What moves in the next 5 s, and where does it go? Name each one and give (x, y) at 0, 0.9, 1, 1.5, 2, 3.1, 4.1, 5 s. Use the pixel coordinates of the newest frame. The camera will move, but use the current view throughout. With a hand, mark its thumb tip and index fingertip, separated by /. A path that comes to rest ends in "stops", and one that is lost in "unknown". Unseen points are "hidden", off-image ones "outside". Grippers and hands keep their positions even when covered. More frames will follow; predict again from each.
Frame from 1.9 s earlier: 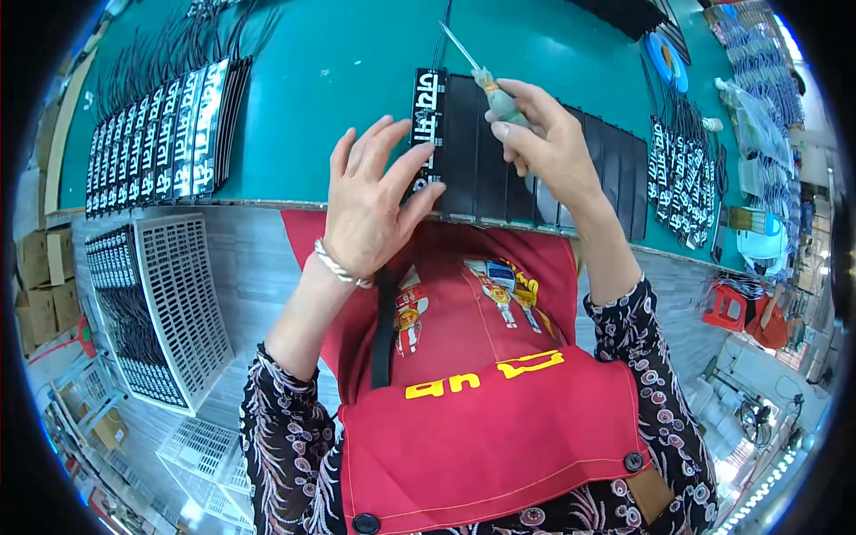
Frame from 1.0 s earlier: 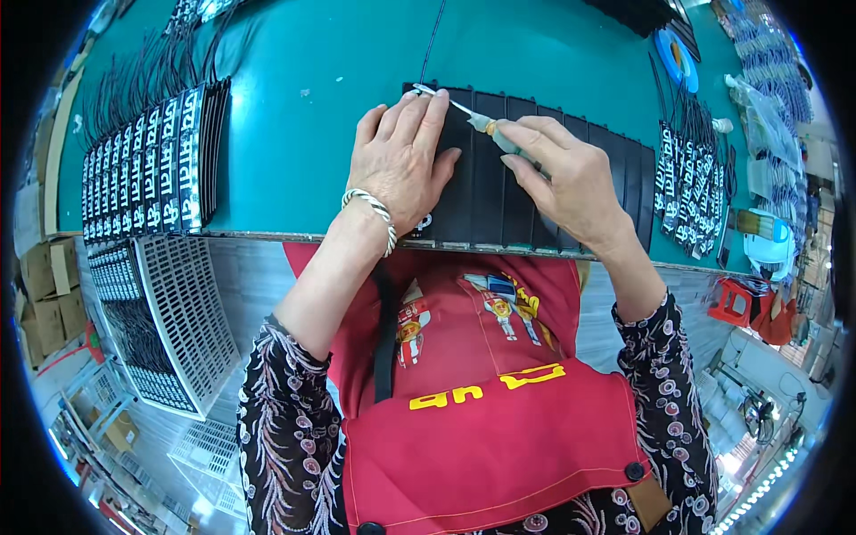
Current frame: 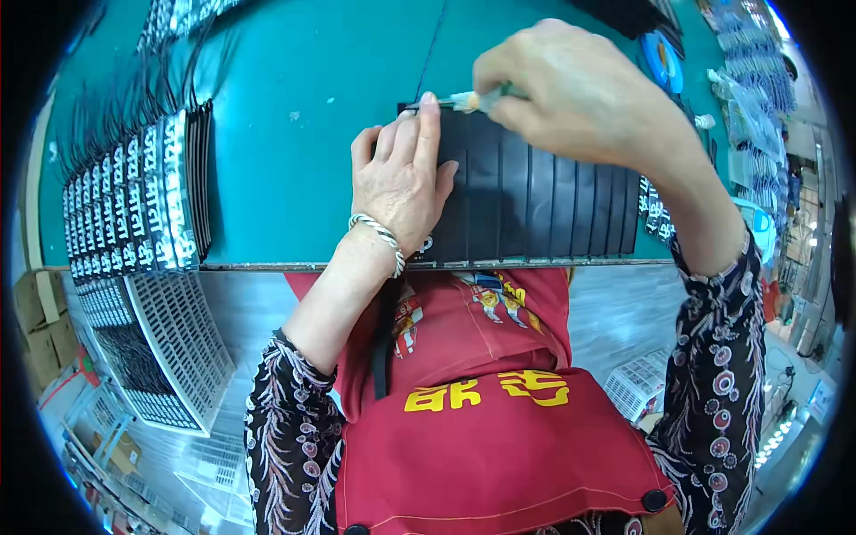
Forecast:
green-handled screwdriver: (471, 100) (697, 149) (696, 147) (712, 125) (504, 117) (487, 120) (546, 163) (514, 92)
black lettered strip with wire: hidden (683, 182) (679, 177) (665, 145) (454, 172) (443, 184) (434, 176) (434, 176)
left hand: (443, 166)/(430, 99) (526, 184)/(530, 142) (514, 188)/(518, 144) (454, 180)/(453, 138) (456, 183)/(431, 134) (457, 195)/(462, 156) (484, 166)/(488, 117) (464, 144)/(464, 83)
right hand: (506, 92)/(502, 84) (688, 180)/(697, 169) (683, 174)/(690, 161) (686, 143)/(690, 119) (486, 172)/(487, 89) (477, 184)/(474, 121) (564, 194)/(558, 162) (549, 103)/(533, 86)

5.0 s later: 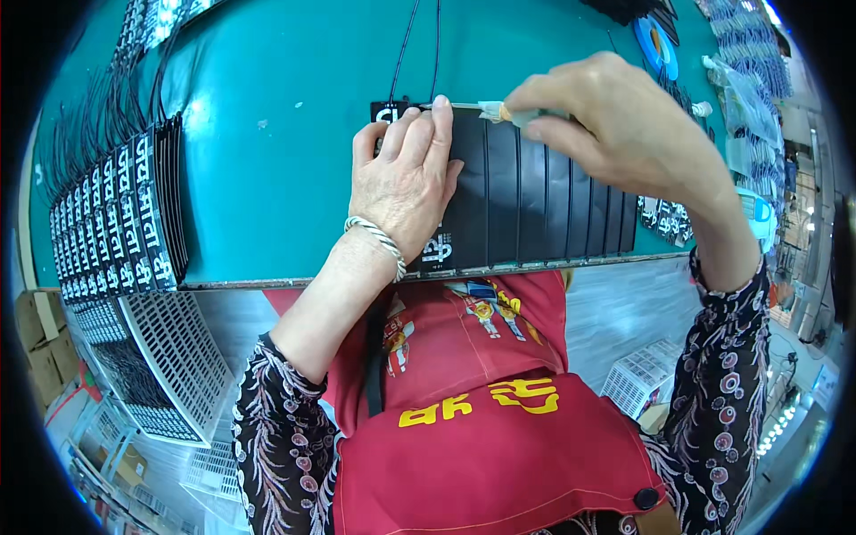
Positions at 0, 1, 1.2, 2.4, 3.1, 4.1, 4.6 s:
green-handled screwdriver: (502, 112) (641, 95) (643, 92) (528, 161) (521, 165) (557, 181) (555, 196)
black lettered strip with wire: hidden (664, 177) (652, 176) (470, 214) (460, 208) (458, 197) (463, 188)
left hand: (452, 163)/(449, 101) (459, 165)/(453, 130) (458, 181)/(453, 147) (470, 208)/(435, 157) (476, 216)/(436, 155) (483, 209)/(483, 173) (498, 200)/(503, 154)
right hand: (539, 124)/(522, 104) (643, 120)/(654, 111) (652, 122)/(655, 109) (502, 186)/(496, 147) (496, 194)/(487, 152) (569, 216)/(566, 173) (575, 225)/(567, 192)

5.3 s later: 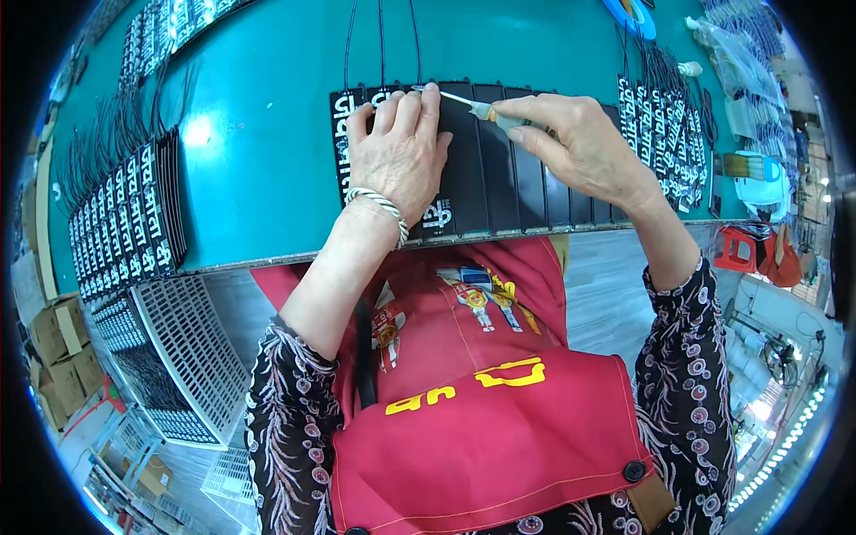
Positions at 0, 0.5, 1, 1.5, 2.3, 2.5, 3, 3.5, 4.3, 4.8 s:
green-handled screwdriver: (490, 114) (448, 41) (540, 105) (662, 96) (605, 92) (576, 92) (502, 88) (545, 108) (556, 118) (559, 141)
black lettered strip with wire: hidden hidden (634, 129) (634, 129) (570, 100) (492, 126) (461, 153) stops
left hand: (441, 136)/(433, 88) (428, 115)/(409, 58) (481, 124)/(471, 70) (499, 159)/(497, 118) (471, 163)/(462, 129) (480, 163)/(460, 126) (489, 176)/(482, 126) (491, 174)/(486, 127) (494, 173)/(500, 129) (513, 159)/(502, 119)
right hand: (522, 129)/(498, 104) (473, 34)/(467, 31) (568, 130)/(558, 107) (655, 121)/(664, 113) (636, 78)/(640, 48) (549, 115)/(548, 74) (499, 138)/(488, 100) (553, 142)/(551, 106) (565, 149)/(560, 118) (581, 166)/(572, 134)

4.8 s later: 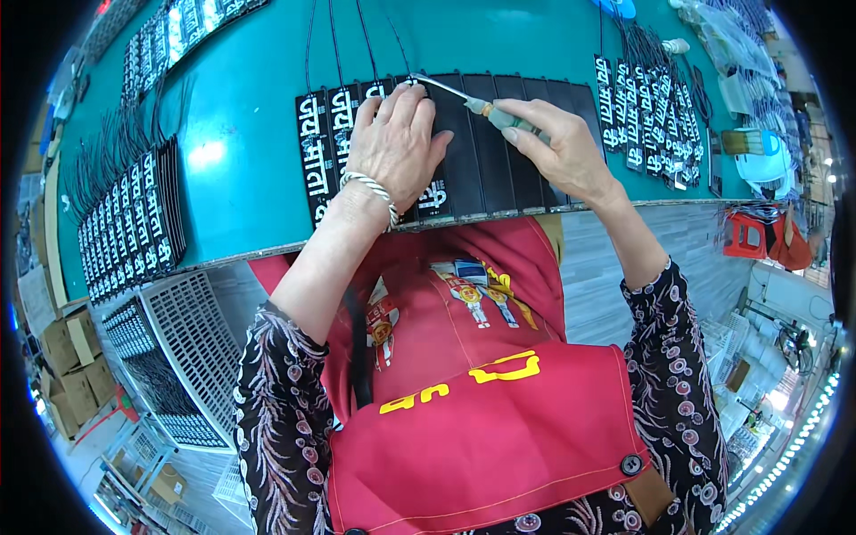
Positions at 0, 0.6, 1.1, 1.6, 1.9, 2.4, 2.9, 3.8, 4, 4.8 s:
green-handled screwdriver: (486, 110) (468, 92) (436, 76) (404, 46) (403, 16) (549, 80) (637, 55) (592, 49) (563, 48) (489, 63)
black lettered strip with wire: hidden hidden hidden hidden hidden (615, 105) (615, 105) (560, 51) (493, 96) (466, 146)
left hand: (445, 135)/(429, 99) (441, 118)/(430, 72) (421, 109)/(407, 61) (405, 99)/(388, 46) (414, 89)/(390, 31) (477, 92)/(474, 58) (519, 110)/(523, 80) (475, 114)/(469, 91) (488, 113)/(462, 88) (485, 126)/(479, 97)
right hand: (513, 131)/(500, 101) (498, 110)/(479, 84) (468, 92)/(449, 69) (432, 42)/(418, 36) (416, 4)/(421, 6) (581, 110)/(573, 91) (642, 81)/(647, 73) (598, 14)/outside (537, 76)/outside (495, 112)/(485, 73)

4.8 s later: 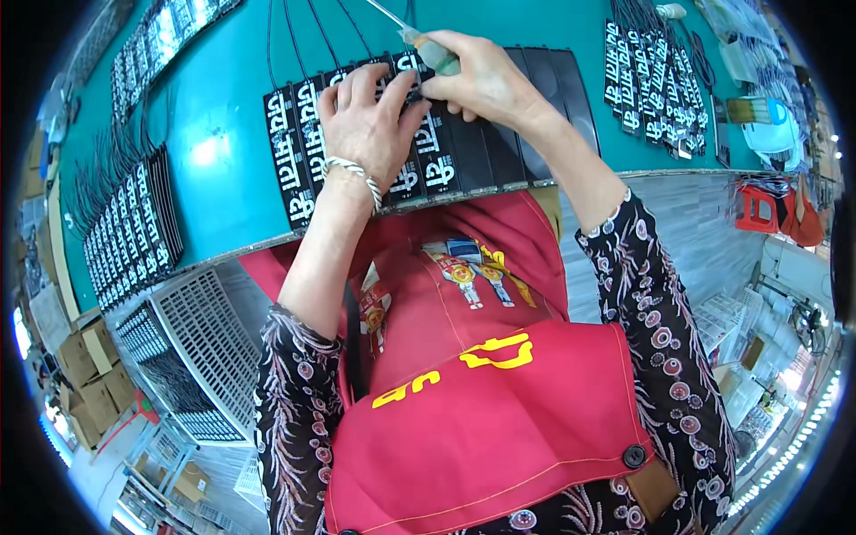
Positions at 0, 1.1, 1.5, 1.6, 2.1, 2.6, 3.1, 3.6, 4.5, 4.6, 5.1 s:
green-handled screwdriver: (417, 39) (492, 57) (491, 77) (490, 78) (480, 61) (445, 22) outside (593, 69) (665, 43) (660, 45) (635, 35)
left hand: (420, 105)/(410, 75) (447, 103)/(433, 63) (445, 94)/(432, 57) (443, 94)/(431, 55) (432, 89)/(422, 42) (411, 80)/(396, 31) (410, 64)/(382, 11) (475, 98)/(474, 54) (520, 104)/(512, 57) (523, 103)/(515, 55) (510, 111)/(499, 62)
right hand: (425, 89)/(418, 49) (507, 85)/(496, 55) (522, 99)/(504, 71) (521, 101)/(502, 74) (507, 79)/(492, 54) (465, 22)/(455, 16) outside (610, 99)/(613, 86) (655, 69)/(663, 64) (655, 73)/(662, 66) (636, 72)/(642, 59)

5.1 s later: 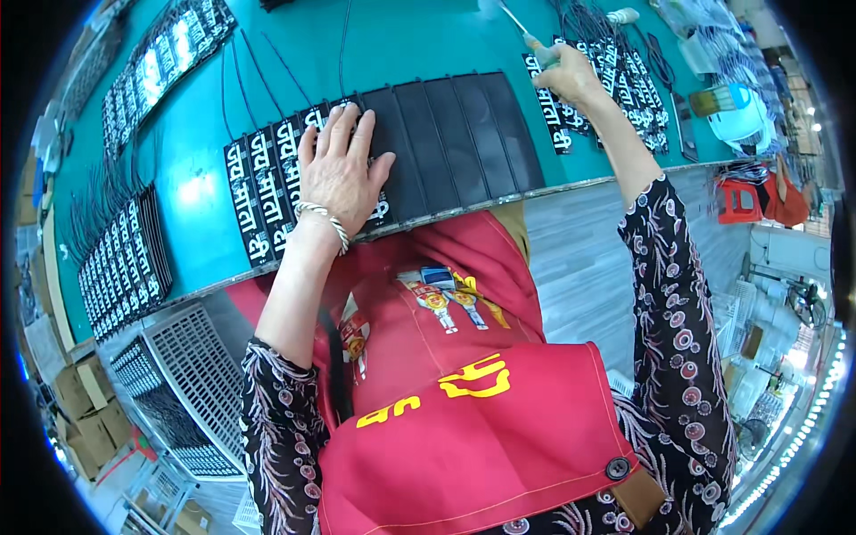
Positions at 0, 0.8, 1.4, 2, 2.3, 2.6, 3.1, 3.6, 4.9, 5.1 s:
green-handled screwdriver: (532, 43) (480, 56) (411, 82) (421, 91) (432, 102) (430, 93) (410, 70) (362, 31) (555, 24) (560, 16)
black lettered strip with wire: (551, 106) (504, 56) (399, 150) (399, 150) (395, 143) stops
left hand: (384, 153)/(369, 111) (384, 153)/(369, 114) (386, 153)/(356, 109) (398, 156)/(382, 113) (401, 132)/(383, 103) (398, 121)/(386, 78) (391, 114)/(375, 65) (372, 99)/(350, 47) (419, 115)/(414, 81) (416, 119)/(411, 85)
right hand: (536, 81)/(546, 66) (539, 11)/outside (394, 117)/(380, 80) (438, 117)/(429, 82) (465, 119)/(447, 91) (460, 114)/(441, 86) (443, 77)/(425, 61) (382, 20)/(379, 19) (555, 53)/(565, 44) (556, 44)/(558, 36)

